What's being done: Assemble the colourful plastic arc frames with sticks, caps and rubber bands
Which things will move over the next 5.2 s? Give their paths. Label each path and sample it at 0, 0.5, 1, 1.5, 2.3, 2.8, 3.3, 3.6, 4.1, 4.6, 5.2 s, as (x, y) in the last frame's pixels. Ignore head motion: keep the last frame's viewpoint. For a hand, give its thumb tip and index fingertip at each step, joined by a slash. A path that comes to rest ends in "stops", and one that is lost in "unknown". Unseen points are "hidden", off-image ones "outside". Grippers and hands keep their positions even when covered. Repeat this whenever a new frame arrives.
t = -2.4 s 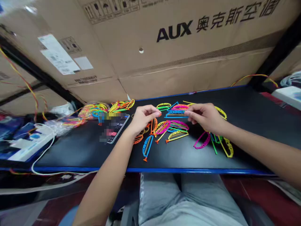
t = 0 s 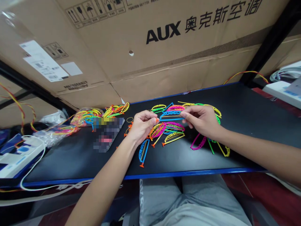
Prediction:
blue plastic arc frame: (171, 116) (171, 116) (171, 116) (171, 116) (171, 116) (174, 112) (178, 119) stops
small orange cap: (157, 121) (158, 120) (158, 120) (158, 120) (159, 120) (162, 115) (167, 117) stops
left hand: (159, 121)/(154, 118) (159, 120)/(153, 118) (159, 120)/(154, 118) (160, 120)/(155, 117) (160, 120)/(155, 118) (147, 110)/(144, 107) (139, 119)/(144, 118) (139, 126)/(141, 124) (140, 122)/(139, 124) (128, 109)/(125, 112) (124, 103)/(123, 108)
right hand: (179, 113)/(181, 120) (179, 114)/(181, 121) (178, 114)/(181, 121) (178, 114)/(181, 122) (179, 114)/(182, 122) (178, 110)/(185, 119) (183, 112)/(180, 106) (184, 116)/(182, 112) (185, 113)/(186, 116) (183, 112)/(184, 114) (183, 112)/(184, 115)

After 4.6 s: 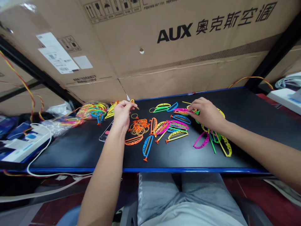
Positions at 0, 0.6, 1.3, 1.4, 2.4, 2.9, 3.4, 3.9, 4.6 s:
pink plastic arc frame: (182, 110) (182, 111) (182, 109) (181, 109) (174, 117) (174, 119) (176, 124) (177, 123) (176, 117)
left hand: (134, 104)/(132, 107) (131, 99)/(129, 103) (134, 98)/(133, 91) (136, 97)/(135, 92) (170, 113)/(171, 112) (173, 115)/(174, 115) (180, 126)/(178, 124) (179, 126)/(180, 124) (172, 118)/(170, 115)
right hand: (187, 112)/(188, 114) (187, 112)/(188, 114) (187, 112)/(189, 114) (187, 112)/(189, 115) (181, 122)/(183, 125) (181, 124)/(182, 128) (180, 132)/(180, 134) (179, 123)/(180, 124) (185, 117)/(184, 121)

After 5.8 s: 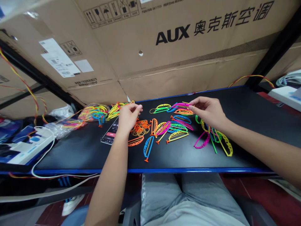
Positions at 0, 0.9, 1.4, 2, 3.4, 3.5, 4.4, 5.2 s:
pink plastic arc frame: (181, 105) (181, 106) (175, 116) (176, 115) (177, 114) (178, 116) (184, 120) (183, 123)
small orange cap: hidden (144, 117) (163, 118) (165, 119) (166, 116) (168, 117) hidden hidden
left hand: (143, 105)/(143, 109) (144, 118)/(144, 118) (164, 118)/(162, 119) (166, 118)/(164, 118) (169, 118)/(162, 115) (170, 118)/(163, 116) (178, 124)/(175, 115) (149, 120)/(149, 121)
right hand: (186, 107)/(188, 108) (186, 108)/(188, 109) (181, 117)/(186, 118) (181, 116)/(185, 116) (184, 114)/(182, 113) (181, 119)/(179, 118) (178, 126)/(180, 127) (179, 124)/(178, 123)

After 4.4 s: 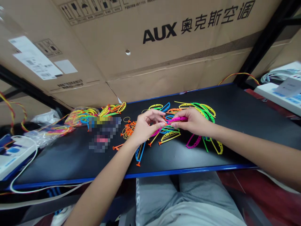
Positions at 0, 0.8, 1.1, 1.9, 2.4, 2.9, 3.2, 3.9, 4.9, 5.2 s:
thin yellow rubber band: hidden hidden hidden (128, 110) (132, 113) (118, 107) (114, 109) (120, 105) (124, 107) (126, 108)
left hand: (169, 125)/(166, 116) (141, 122)/(141, 122) (139, 122)/(141, 122) (135, 108)/(130, 105) (138, 107)/(131, 107) (128, 102)/(123, 106) (126, 101)/(119, 106) (130, 106)/(124, 98) (135, 102)/(130, 96) (135, 101)/(133, 100)
right hand: (169, 127)/(171, 127) (171, 124)/(170, 123) (174, 119)/(172, 121) (174, 124)/(168, 126) (174, 123)/(170, 127) (175, 118)/(173, 122) (177, 115)/(175, 118) (191, 90)/(190, 92) (181, 110)/(178, 112) (185, 111)/(180, 114)

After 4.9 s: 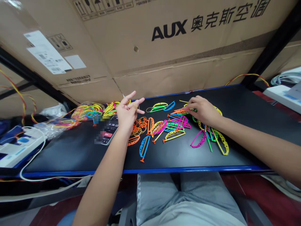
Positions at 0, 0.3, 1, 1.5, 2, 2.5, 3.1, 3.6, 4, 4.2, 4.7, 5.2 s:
orange plastic arc frame: (181, 111) (181, 111) (177, 107) (164, 117) (168, 118) (166, 119) (173, 117) (177, 121) (179, 117) (180, 118) (179, 117) (176, 115)
left hand: (142, 99)/(137, 93) (141, 98)/(139, 97) (153, 104)/(150, 99) (156, 103)/(152, 96) (164, 108)/(163, 100) (168, 110)/(166, 102) (177, 125)/(174, 111) (179, 128)/(177, 112) (174, 121)/(170, 106) (174, 120)/(170, 106) (175, 119)/(170, 111) (175, 122)/(171, 113)
right hand: (186, 109)/(183, 111) (190, 110)/(184, 113) (183, 108)/(184, 112) (177, 126)/(182, 122) (176, 124)/(181, 122) (175, 124)/(180, 122) (175, 123)/(176, 121) (176, 123)/(175, 125) (182, 116)/(181, 118) (182, 116)/(182, 120) (183, 116)/(184, 120) (176, 120)/(176, 122)

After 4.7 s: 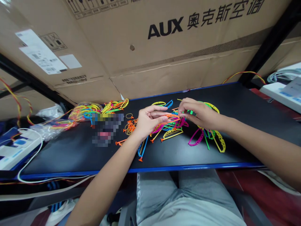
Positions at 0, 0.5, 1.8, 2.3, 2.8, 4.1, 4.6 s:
orange plastic arc frame: (173, 117) (170, 118) (175, 104) (174, 108) (176, 108) (171, 112) (170, 112)
small orange cap: hidden hidden hidden hidden (144, 119) (161, 116) (161, 115)
left hand: (172, 118)/(167, 110) (173, 121)/(168, 112) (142, 119)/(143, 119) (144, 119)/(143, 116) (143, 119)/(143, 119) (161, 117)/(162, 118) (161, 117)/(162, 117)
right hand: (180, 115)/(182, 118) (173, 118)/(174, 121) (179, 104)/(184, 104) (179, 106)/(182, 106) (179, 105)/(180, 104) (177, 111)/(177, 108) (176, 111)/(177, 110)

